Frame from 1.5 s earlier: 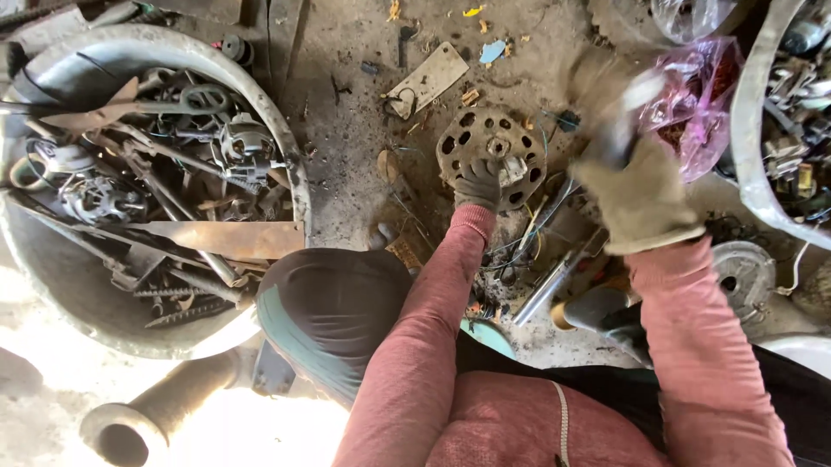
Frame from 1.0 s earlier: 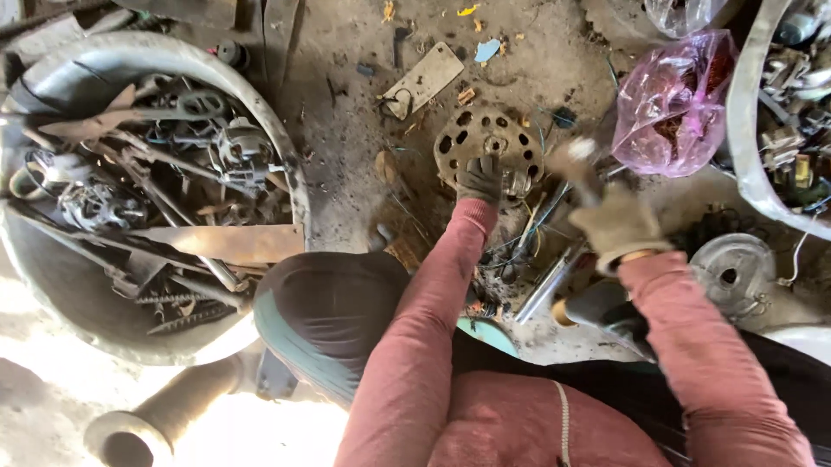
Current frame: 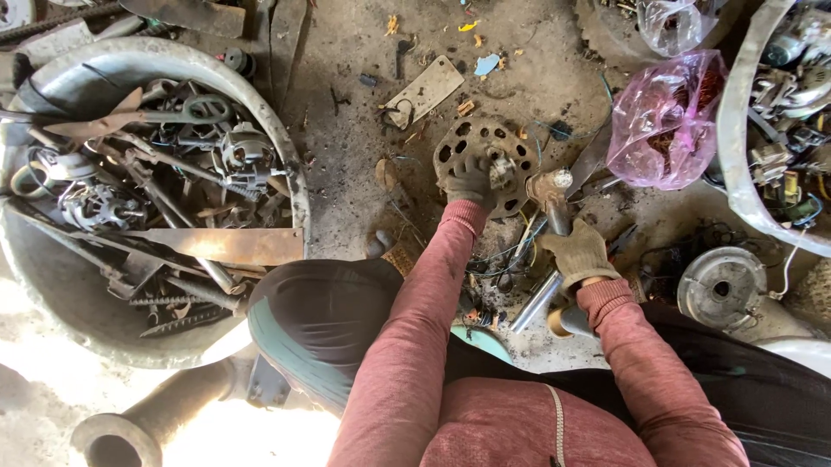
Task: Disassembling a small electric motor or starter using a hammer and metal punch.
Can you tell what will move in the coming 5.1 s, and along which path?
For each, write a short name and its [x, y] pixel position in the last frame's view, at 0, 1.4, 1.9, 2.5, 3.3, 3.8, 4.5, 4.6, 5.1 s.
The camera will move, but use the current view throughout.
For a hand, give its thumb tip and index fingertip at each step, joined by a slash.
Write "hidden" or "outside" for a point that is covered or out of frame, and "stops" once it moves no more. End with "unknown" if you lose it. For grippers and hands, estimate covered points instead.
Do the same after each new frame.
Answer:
hammer with black handle: [554, 205] [627, 252] [634, 247] [615, 206] [748, 281] [709, 226] [618, 211] [612, 195] [585, 206]
small silver cylindrical starter motor: [499, 170] [566, 173] [548, 174] [526, 143] [538, 170] [500, 149] [374, 216] [364, 221] [326, 241]
left hand: [500, 188]/[486, 153] [589, 181]/[572, 123] [561, 150]/[552, 114] [542, 144]/[534, 113] [562, 168]/[538, 129] [528, 160]/[505, 121] [352, 208]/[337, 205] [350, 218]/[339, 220] [340, 244]/[296, 239]
right hand: [541, 239]/[562, 237] [611, 300]/[631, 259] [621, 284]/[632, 262] [599, 262]/[630, 221] [680, 321]/[747, 261] [636, 294]/[692, 248] [593, 219]/[605, 219] [593, 214]/[600, 212] [526, 208]/[536, 196]

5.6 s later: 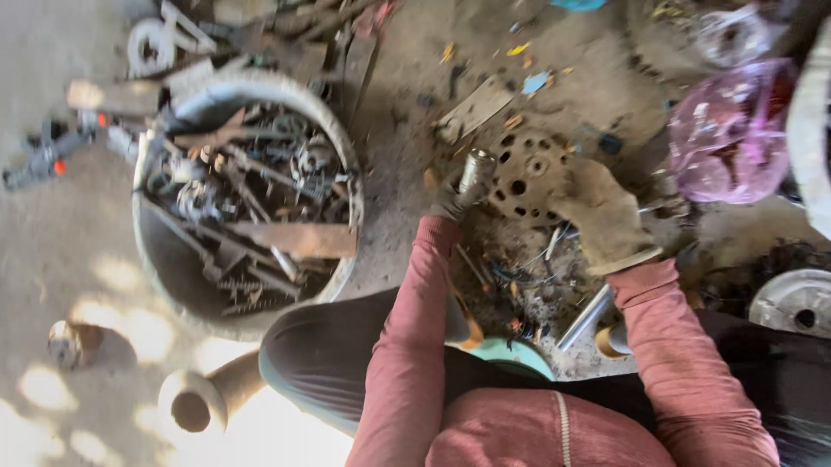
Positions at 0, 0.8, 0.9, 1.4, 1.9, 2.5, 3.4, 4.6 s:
small silver cylindrical starter motor: [475, 174] [755, 249] [781, 237] [819, 263] [811, 243] [775, 251] [620, 164] [562, 180]
left hand: [482, 187]/[476, 169] [663, 307]/[707, 221] [661, 296]/[721, 210] [684, 311]/[760, 221] [697, 309]/[764, 197] [656, 234]/[691, 166] [626, 199]/[620, 142] [579, 193]/[562, 150]
right hand: [555, 198]/[568, 160] [769, 278]/[739, 196] [829, 272]/[758, 190] outside/[816, 201] outside/[784, 185] [694, 286]/[768, 204] [610, 179]/[623, 149] [621, 229]/[628, 212]

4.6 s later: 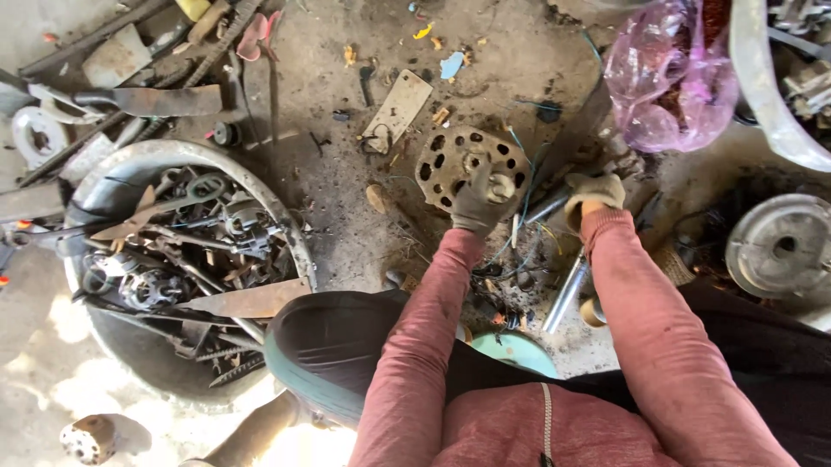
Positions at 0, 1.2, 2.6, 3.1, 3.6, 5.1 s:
hammer with black handle: [587, 182] [677, 244] [581, 240] [537, 204] [531, 180] [712, 172]
small silver cylindrical starter motor: [497, 187] [458, 199] [500, 176] [502, 176] [504, 174] [505, 186]
left hand: [518, 196]/[488, 156] [443, 179]/[467, 185] [512, 188]/[492, 151] [515, 188]/[488, 158] [518, 190]/[490, 155] [510, 189]/[490, 165]
right hand: [573, 213]/[577, 192] [646, 257]/[634, 235] [557, 272]/[561, 263] [521, 244]/[548, 227] [507, 231]/[527, 216] [638, 149]/[660, 130]

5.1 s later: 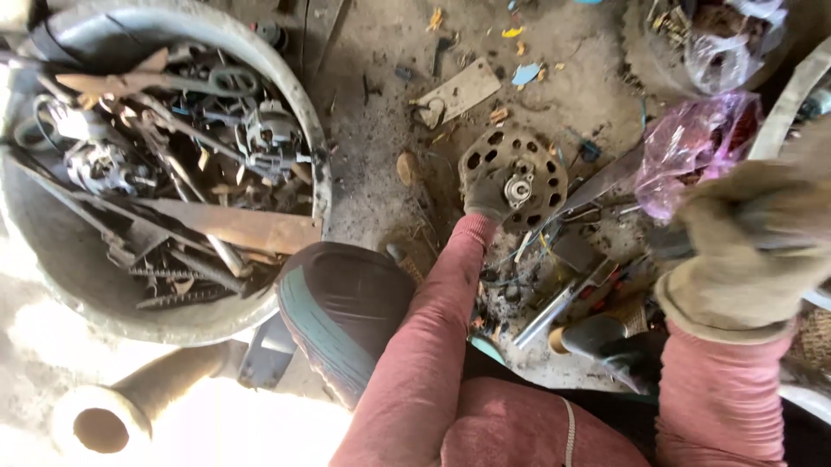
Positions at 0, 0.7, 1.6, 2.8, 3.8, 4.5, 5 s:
hammer with black handle: [753, 218] [555, 206] [670, 218] [563, 299] outside stops
small silver cylindrical starter motor: [518, 191] [518, 184] [516, 155] [653, 231] [705, 316] [686, 343] [706, 268]
left hand: [521, 195]/[512, 166] [516, 196]/[511, 167] [533, 166]/[513, 159] [613, 165]/[740, 256] [674, 287]/[702, 269] [644, 299]/[672, 307] [688, 313]/[698, 247]
right hand: [702, 181]/[729, 171] [542, 243]/[565, 233] [620, 241]/[626, 241] [554, 299]/[561, 300] [822, 325]/[785, 254] [759, 362]/[766, 298] [772, 281]/[742, 235]

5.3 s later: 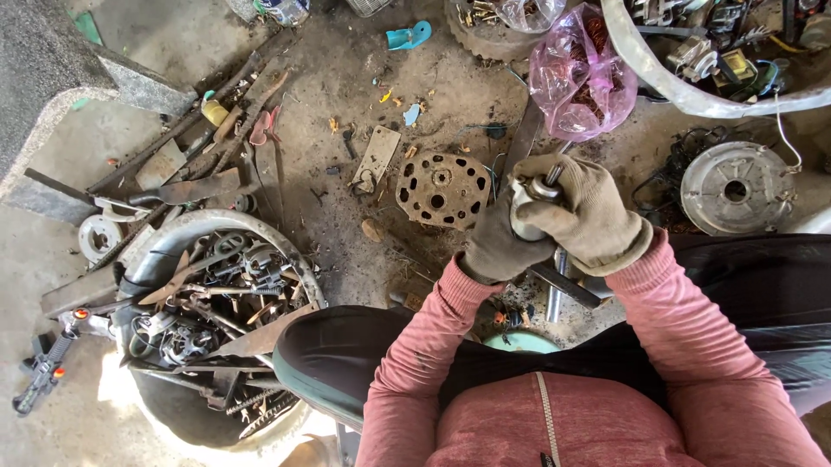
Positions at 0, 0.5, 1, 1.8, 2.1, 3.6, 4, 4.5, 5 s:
hammer with black handle: [556, 279] [556, 279] [552, 231] [444, 221] [398, 229] [110, 139] [400, 182] [446, 214] [417, 203]
small silver cylindrical starter motor: [532, 205] [483, 190] [456, 216] [476, 210] [470, 213] [448, 211] [453, 217] [445, 209] [445, 214]
left hand: [555, 242]/[547, 189] [504, 212]/[498, 200] [467, 233]/[447, 220] [469, 224]/[449, 205] [482, 229]/[447, 212] [459, 240]/[447, 236] [462, 236]/[446, 236] [455, 231]/[442, 231] [458, 230]/[439, 237]
right hand: [518, 218]/[521, 177] [544, 209]/[554, 195] [552, 274]/[554, 264] [524, 253]/[542, 236] [501, 260]/[511, 239] [464, 184]/[472, 147] [505, 221]/[520, 212] [525, 238]/[533, 228] [503, 233]/[495, 216]

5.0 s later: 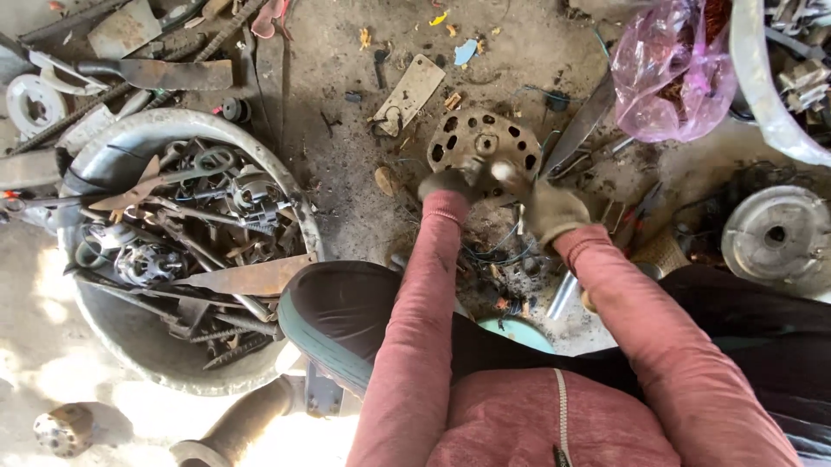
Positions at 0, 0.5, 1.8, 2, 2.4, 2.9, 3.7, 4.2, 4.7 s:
hammer with black handle: [517, 185] [551, 183] hidden hidden hidden hidden hidden [553, 182] [558, 190]
small silver cylindrical starter motor: [473, 170] [481, 162] [613, 171] [625, 194] [620, 203] [612, 193] [619, 178] [548, 140] [540, 146]
left hand: [483, 191]/[459, 193] [477, 183]/[468, 159] [596, 221]/[586, 140] [588, 221]/[625, 163] [595, 194]/[623, 215] [572, 165]/[647, 193] [614, 203]/[627, 159] [540, 155]/[551, 151] [550, 172]/[542, 147]
right hand: [534, 206]/[529, 186] [555, 213]/[568, 214] [575, 206]/[580, 203] [580, 197]/[587, 194] [585, 208]/[596, 206] [592, 245]/[606, 243] [551, 211]/[558, 207] [582, 225]/[574, 217] [581, 233]/[579, 221]

